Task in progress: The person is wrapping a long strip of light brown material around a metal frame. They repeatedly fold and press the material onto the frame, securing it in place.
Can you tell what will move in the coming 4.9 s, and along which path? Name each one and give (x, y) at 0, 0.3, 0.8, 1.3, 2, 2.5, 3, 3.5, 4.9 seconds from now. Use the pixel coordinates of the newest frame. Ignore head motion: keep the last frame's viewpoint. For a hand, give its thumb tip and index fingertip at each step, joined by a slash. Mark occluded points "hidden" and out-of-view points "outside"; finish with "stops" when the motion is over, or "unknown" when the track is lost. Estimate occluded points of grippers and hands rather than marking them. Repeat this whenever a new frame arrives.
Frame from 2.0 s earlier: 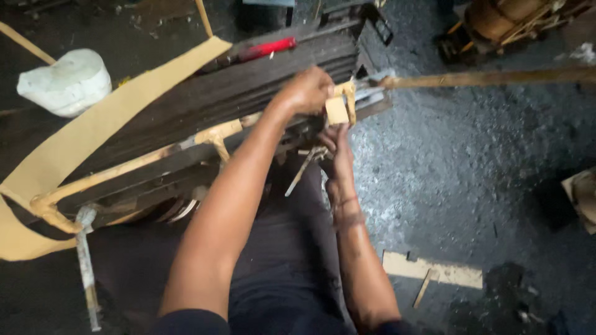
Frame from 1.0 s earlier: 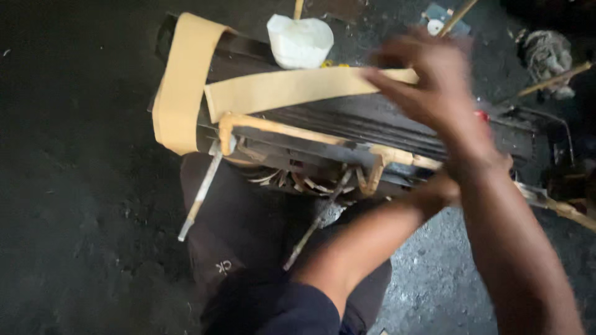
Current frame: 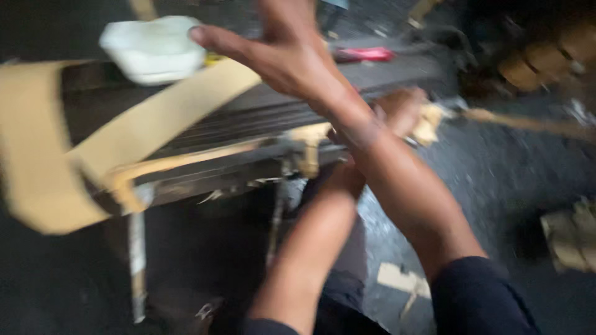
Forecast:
short light brown paper strip: (426, 126) (409, 127) (400, 125) (401, 120) (404, 103) (406, 110) (394, 105) (401, 107) hidden
long light brown paper strip: (168, 114) (168, 114) (168, 114) (168, 114) (168, 114) (168, 114) (168, 114) hidden (308, 150)
left hand: (411, 108)/(409, 108) (403, 106)/(399, 107) (398, 104)/(392, 111) (398, 103)/(395, 104) (397, 100)/(389, 102) (397, 102)/(386, 104) (376, 121)/(374, 108) (397, 111)/(386, 107) (295, 220)/(301, 207)
right hand: (203, 48)/outside (413, 150)/(437, 143) (393, 142)/(407, 140) (397, 134)/(400, 136) (421, 115)/(437, 93) (390, 128)/(409, 103) (388, 113)/(382, 112) (432, 157)/(435, 160) (320, 258)/(312, 236)

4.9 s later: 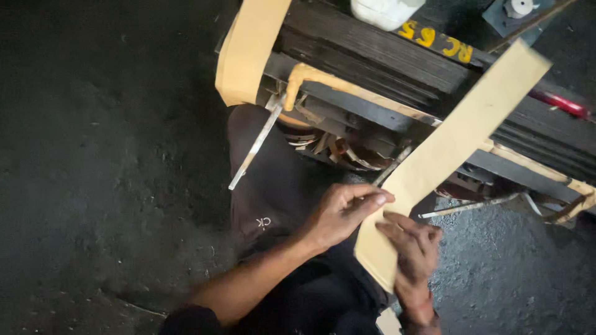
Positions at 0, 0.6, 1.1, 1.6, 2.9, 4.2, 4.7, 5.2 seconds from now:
long light brown paper strip: (447, 149) (381, 190) (426, 199) (441, 190) (399, 180) (446, 151) (431, 147) (434, 139)
left hand: (382, 202)/(392, 196) (364, 172)/(362, 158) (419, 212)/(434, 188) (462, 163)/(470, 164) (444, 123)/(452, 142) (431, 163)/(431, 182) (397, 170)/(393, 181) (331, 192)/(333, 197)
right hand: (377, 248)/(383, 226) (380, 229)/(410, 188) (435, 190)/(475, 157) (483, 129)/(554, 100) outside outside unknown

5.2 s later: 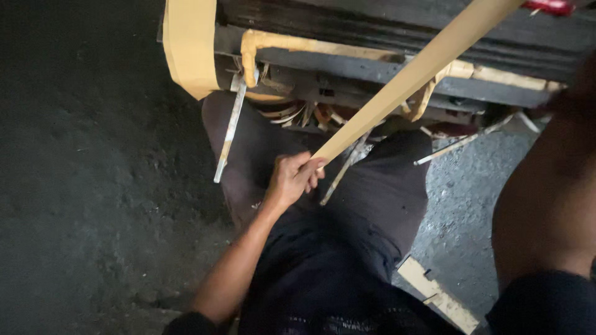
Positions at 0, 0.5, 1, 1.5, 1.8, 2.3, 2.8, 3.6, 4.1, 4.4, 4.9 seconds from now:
long light brown paper strip: (410, 79) (303, 121) (286, 146) (302, 112) (328, 120) (349, 115) (323, 94) (365, 164) (399, 42) (408, 44) (312, 105)
left hand: (322, 160)/(326, 165) (297, 112)/(308, 97) (274, 122)/(292, 116) (290, 76)/(310, 73) (324, 89)/(342, 86) (336, 116)/(346, 97) (310, 55)/(303, 16) (299, 54)/(312, 39) (317, 26)/(305, 35) (317, 21)/(296, 38) (318, 37)/(307, 44)
right hand: outside (298, 20)/outside outside outside (368, 84)/(359, 54) (349, 137)/(351, 125) (325, 79)/(319, 86) (362, 63)/(343, 69) (341, 63)/(348, 57) (307, 77)/(325, 82) (296, 150)/(310, 110)

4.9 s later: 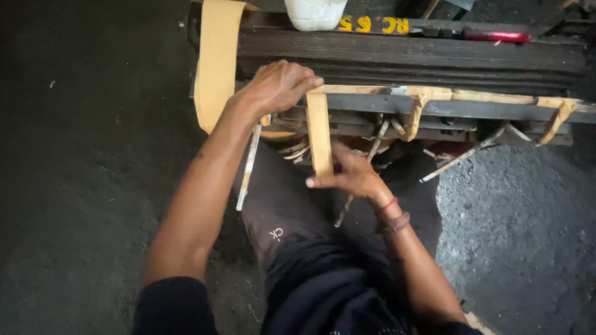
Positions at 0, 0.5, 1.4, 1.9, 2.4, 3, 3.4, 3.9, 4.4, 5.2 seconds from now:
long light brown paper strip: (319, 138) (336, 146) (329, 122) (335, 132) (363, 87) (332, 118) (334, 121) (329, 127) (329, 135) (330, 148)
left hand: (319, 82)/(311, 89) (307, 102)/(321, 87) (318, 71)/(320, 72) (312, 102)/(324, 83) (327, 76)/(315, 93) (324, 76)/(310, 93) (309, 107)/(327, 76) (341, 88)/(341, 86) (332, 88)/(326, 91) (306, 94)/(319, 83)
right hand: (309, 178)/(318, 143) (346, 90)/(330, 96) (324, 138)/(339, 128) (329, 137)/(322, 149) (372, 122)/(344, 102) (328, 142)/(340, 120) (331, 149)/(337, 132) (326, 157)/(331, 150) (317, 148)/(332, 124) (362, 109)/(341, 123)

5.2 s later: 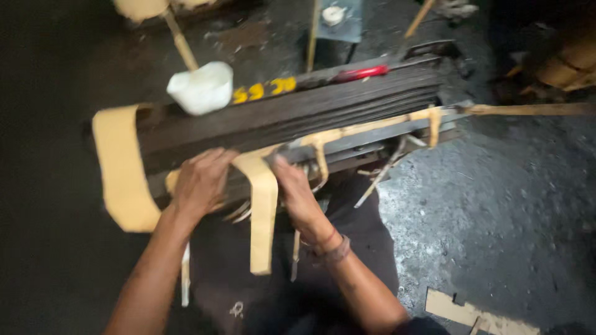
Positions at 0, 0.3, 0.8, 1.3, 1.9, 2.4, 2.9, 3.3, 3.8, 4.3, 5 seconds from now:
long light brown paper strip: (264, 205) (231, 186) (261, 168) (293, 119) (267, 175) (278, 117) (284, 186) (278, 127) (273, 148) (271, 168) (274, 120)
left hand: (226, 163)/(234, 150) (239, 151)/(225, 170) (231, 155)/(239, 144) (247, 144)/(240, 160) (237, 154)/(248, 141) (259, 139)/(248, 165) (249, 166)/(255, 146) (263, 145)/(252, 167) (267, 139)/(252, 160) (264, 142)/(261, 154) (263, 140)/(252, 153)
right hand: (280, 161)/(266, 179) (257, 189)/(262, 174) (262, 187)/(278, 184) (292, 175)/(308, 170) (270, 183)/(286, 183) (279, 172)/(293, 164) (282, 171)/(301, 171) (272, 170)/(286, 166) (271, 178)/(286, 169) (274, 174)/(292, 160) (304, 156)/(293, 149)

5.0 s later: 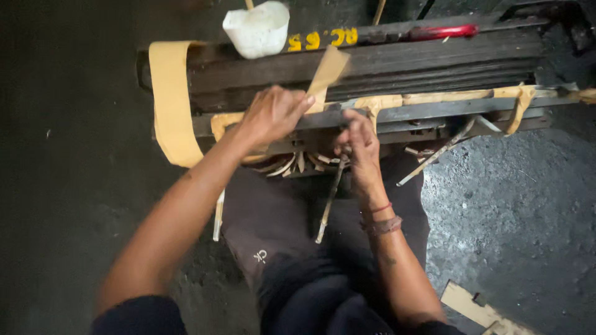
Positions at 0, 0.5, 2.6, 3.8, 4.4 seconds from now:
long light brown paper strip: (326, 76) (319, 116) (342, 122) (327, 119) (330, 107)
left hand: (312, 97)/(297, 110) (315, 87)/(301, 101) (326, 111)/(325, 103) (323, 113)/(325, 109) (330, 106)/(323, 109)
right hand: (352, 121)/(341, 112) (321, 119)/(320, 123) unknown

